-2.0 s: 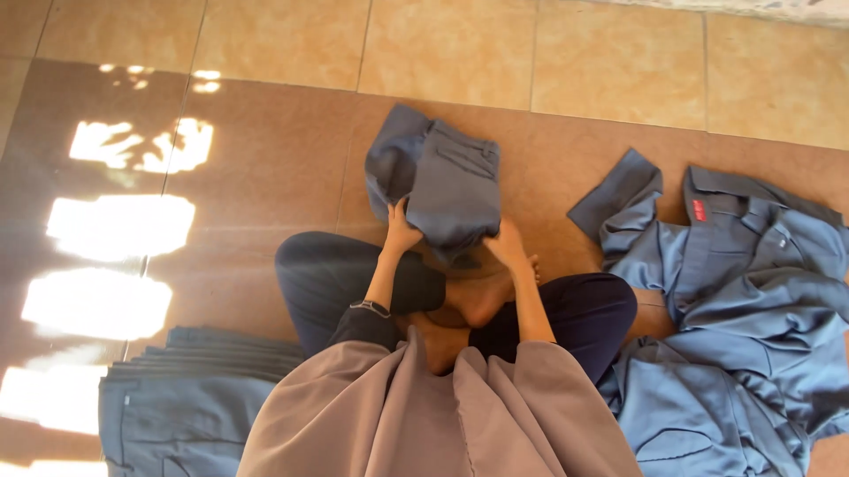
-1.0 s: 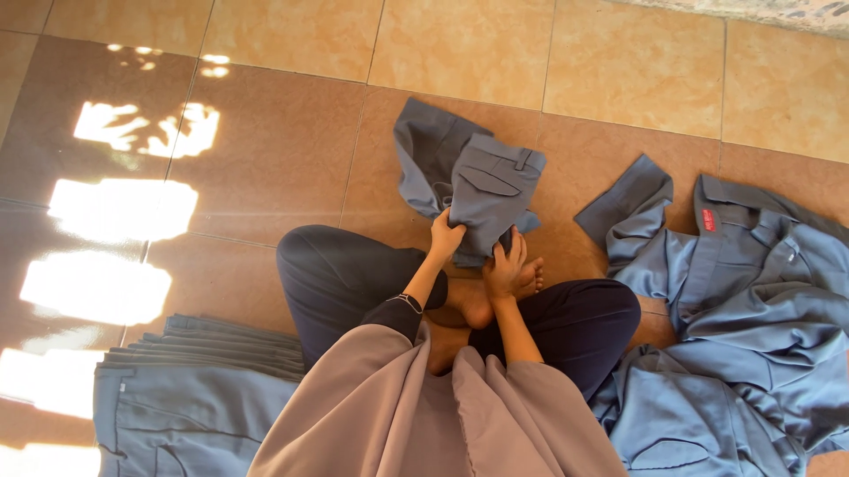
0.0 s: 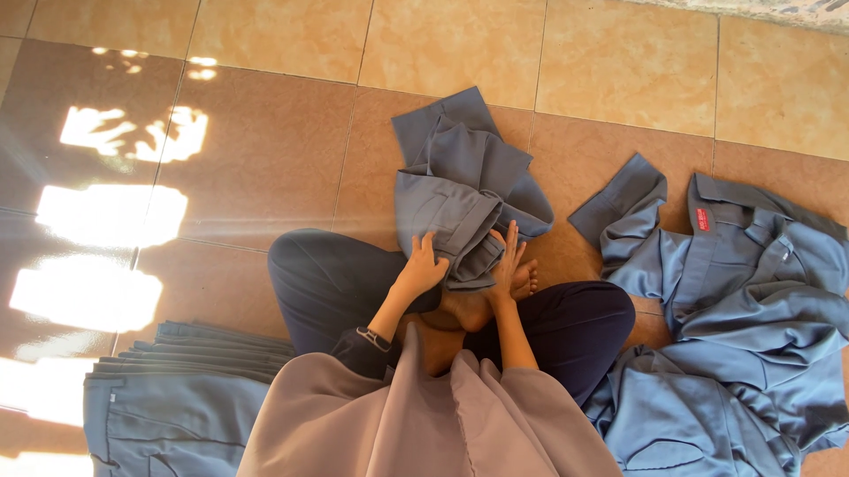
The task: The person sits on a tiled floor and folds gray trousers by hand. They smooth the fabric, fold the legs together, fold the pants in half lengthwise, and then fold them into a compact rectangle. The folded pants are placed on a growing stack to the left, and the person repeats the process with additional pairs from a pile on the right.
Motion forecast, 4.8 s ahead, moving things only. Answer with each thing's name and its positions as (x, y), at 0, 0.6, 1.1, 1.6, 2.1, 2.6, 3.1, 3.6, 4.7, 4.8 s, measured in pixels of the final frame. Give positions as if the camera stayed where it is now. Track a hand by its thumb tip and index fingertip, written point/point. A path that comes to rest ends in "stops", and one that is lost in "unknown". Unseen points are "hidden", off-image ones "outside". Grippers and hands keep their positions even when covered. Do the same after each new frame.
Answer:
gray trousers: (467, 192) (465, 181) (464, 191) (451, 194) (455, 184) (450, 186) (426, 167) (392, 156) (463, 173) (463, 175)
left hand: (444, 264)/(436, 237) (462, 248)/(435, 212) (394, 215)/(407, 220) (347, 222)/(365, 224) (399, 217)/(409, 220) (407, 209)/(404, 215) (354, 188)/(356, 165) (292, 170)/(304, 148) (371, 204)/(337, 197) (413, 212)/(394, 194)
right hand: (494, 250)/(504, 219) (438, 243)/(451, 240) (487, 225)/(491, 221) (537, 204)/(542, 196) (427, 217)/(424, 211) (427, 243)/(418, 220) (460, 264)/(461, 254) (462, 258)/(472, 244) (503, 239)/(508, 233) (506, 229)/(510, 223)

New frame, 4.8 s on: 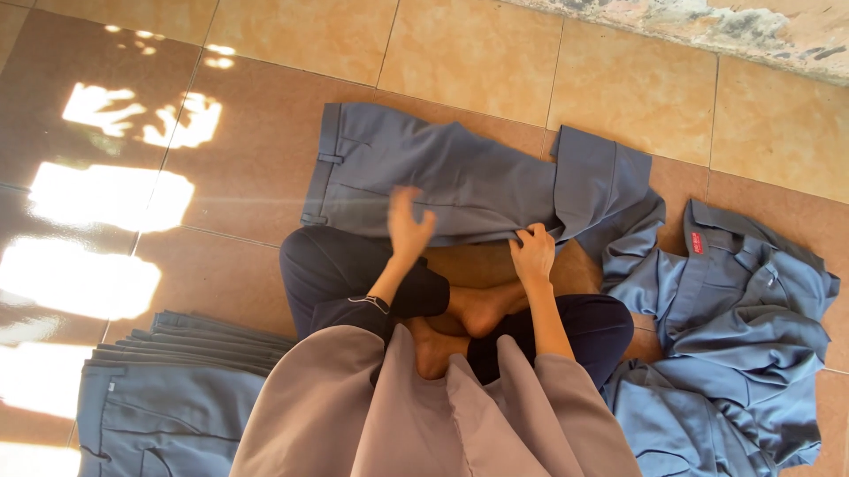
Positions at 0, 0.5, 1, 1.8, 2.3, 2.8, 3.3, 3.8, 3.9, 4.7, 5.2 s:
gray trousers: (475, 183) (477, 176) (442, 158) (392, 133) (382, 123) (388, 115) (375, 136) (366, 127) (365, 130) (364, 138) (385, 145)
left hand: (426, 216)/(409, 197) (435, 230)/(433, 216) (403, 150)/(408, 156) (352, 80)/(367, 101) (340, 67)/(353, 83) (311, 77)/(325, 84) (332, 84)/(344, 93) (323, 83)/(336, 82) (323, 82)/(336, 81) (323, 91)/(332, 94) (312, 103)/(313, 106)
right hand: (513, 239)/(518, 233) (512, 224)/(518, 217) (520, 225)/(527, 224) (513, 249)/(515, 250) (522, 239)/(524, 236) (560, 237)/(569, 239) (492, 257)/(493, 250) (439, 266)/(436, 259) (434, 265)/(431, 253) (450, 250)/(449, 244) (572, 218)/(576, 213)

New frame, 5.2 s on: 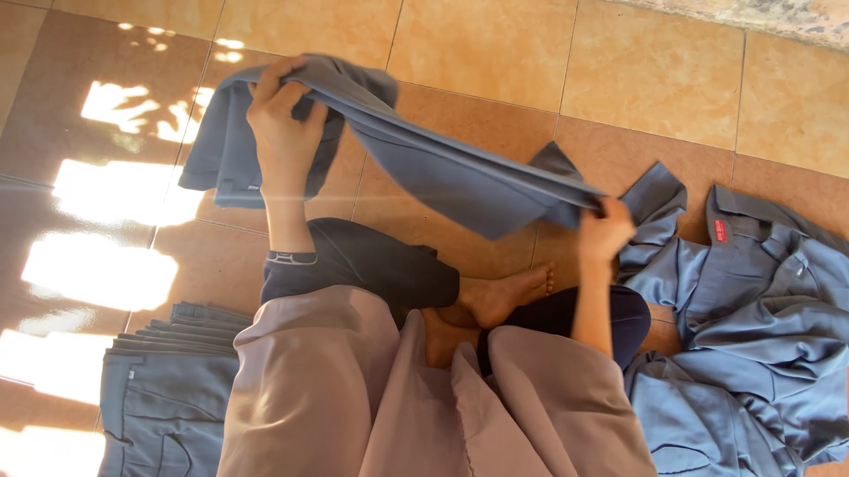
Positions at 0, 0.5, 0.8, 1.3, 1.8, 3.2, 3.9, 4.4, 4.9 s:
gray trousers: (391, 135) (427, 181) (440, 187) (459, 98) (450, 164) (398, 155) (394, 156) stops
left hand: (315, 93)/(316, 96) (324, 143)/(318, 133) (350, 146)/(333, 150) (281, 124)/(294, 104) (389, 208)/(384, 174) (358, 195)/(339, 166) (378, 211)/(379, 173) (379, 216)/(381, 175) (376, 220)/(384, 178)
right hand: (587, 207)/(590, 201) (617, 249)/(612, 240) (648, 227)/(644, 220) (713, 208)/(715, 193) (565, 250)/(567, 233) (569, 239)/(590, 229) (592, 236)/(595, 233) (586, 244)/(598, 248) (599, 232)/(604, 239)

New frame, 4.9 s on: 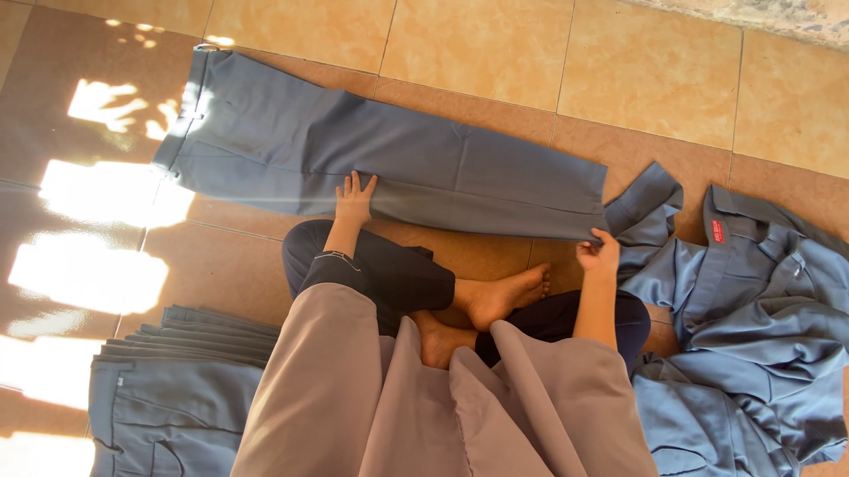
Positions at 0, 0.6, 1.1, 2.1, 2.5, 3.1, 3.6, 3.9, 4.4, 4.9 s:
gray trousers: (382, 156) (406, 162) (382, 155) (358, 150) (343, 151) (345, 150) (425, 164) (507, 189) (475, 183) (476, 183)
left hand: (367, 218)/(375, 175) (407, 217)/(403, 199) (442, 200)/(442, 198) (396, 185)/(395, 179) (341, 177)/(333, 171) (369, 189)/(351, 173) (391, 192)/(377, 169) (401, 199)/(391, 173) (405, 204)/(396, 179) (419, 197)/(419, 186)
right hand: (591, 229)/(597, 236) (595, 217)/(611, 204) (498, 225)/(505, 221) (497, 229)/(515, 209) (473, 228)/(487, 209) (478, 216)/(485, 206) (571, 221)/(585, 218) (664, 223)/(671, 219) (516, 223)/(522, 208) (514, 224)/(522, 220)

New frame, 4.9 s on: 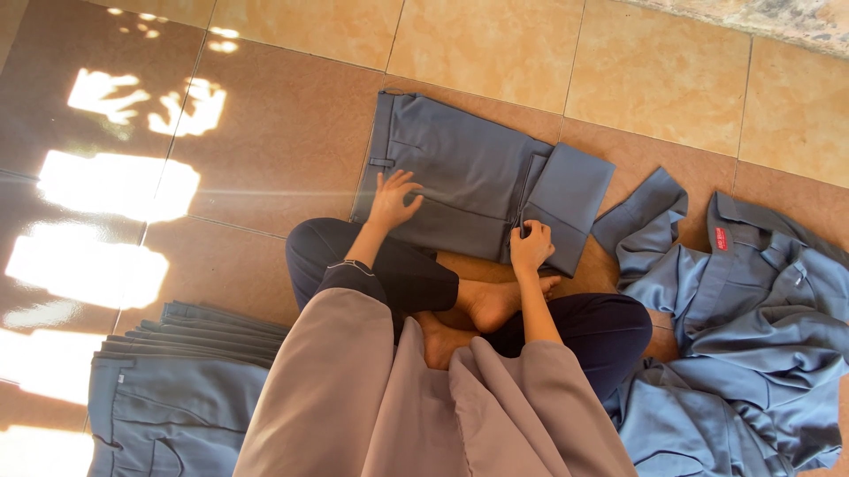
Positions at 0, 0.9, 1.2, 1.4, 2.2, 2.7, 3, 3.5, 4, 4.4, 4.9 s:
gray trousers: (480, 186) (458, 174) (443, 175) (444, 173) (490, 156) (489, 160) (490, 158) (486, 171) (488, 171) (496, 169) (538, 146)
left hand: (423, 199)/(423, 187) (421, 178)/(414, 174) (367, 182)/(346, 163) (400, 193)/(373, 166) (422, 182)/(418, 152) (437, 205)/(420, 192) (448, 192)/(431, 179) (434, 213)/(411, 204) (439, 208)/(416, 178) (485, 252)/(481, 203) (536, 236)/(531, 221)
right hand: (518, 229)/(525, 225) (495, 225)/(521, 207) (499, 226)/(511, 202) (500, 224)/(503, 208) (510, 235)/(520, 223) (509, 223)/(529, 223) (519, 221)/(526, 214) (518, 229)/(532, 228) (520, 228)/(549, 224) (535, 203)/(559, 191) (452, 191)/(457, 164)

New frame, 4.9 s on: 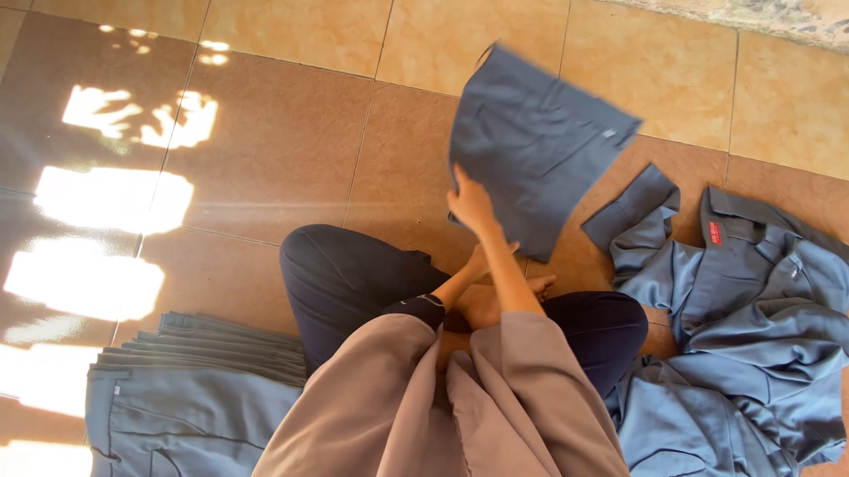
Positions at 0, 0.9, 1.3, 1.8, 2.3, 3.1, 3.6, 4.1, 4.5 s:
gray trousers: (533, 148) (502, 171) (478, 167) (480, 168) (481, 170) (479, 182) (485, 203) (472, 207) (375, 226)
left hand: (535, 237)/(529, 223) (440, 216)/(427, 205) (413, 211)/(400, 201) (426, 214)/(411, 209) (432, 208)/(421, 206) (428, 192)/(405, 184) (443, 181)/(431, 182) (398, 191)/(402, 197) (277, 250)/(287, 254)
right hand: (448, 195)/(453, 168) (533, 244)/(555, 232) (513, 237)/(541, 226) (514, 226)/(526, 222) (507, 227)/(518, 221) (514, 211)/(541, 212) (528, 207)/(539, 208) (534, 217)/(546, 209) (458, 213)/(468, 191)

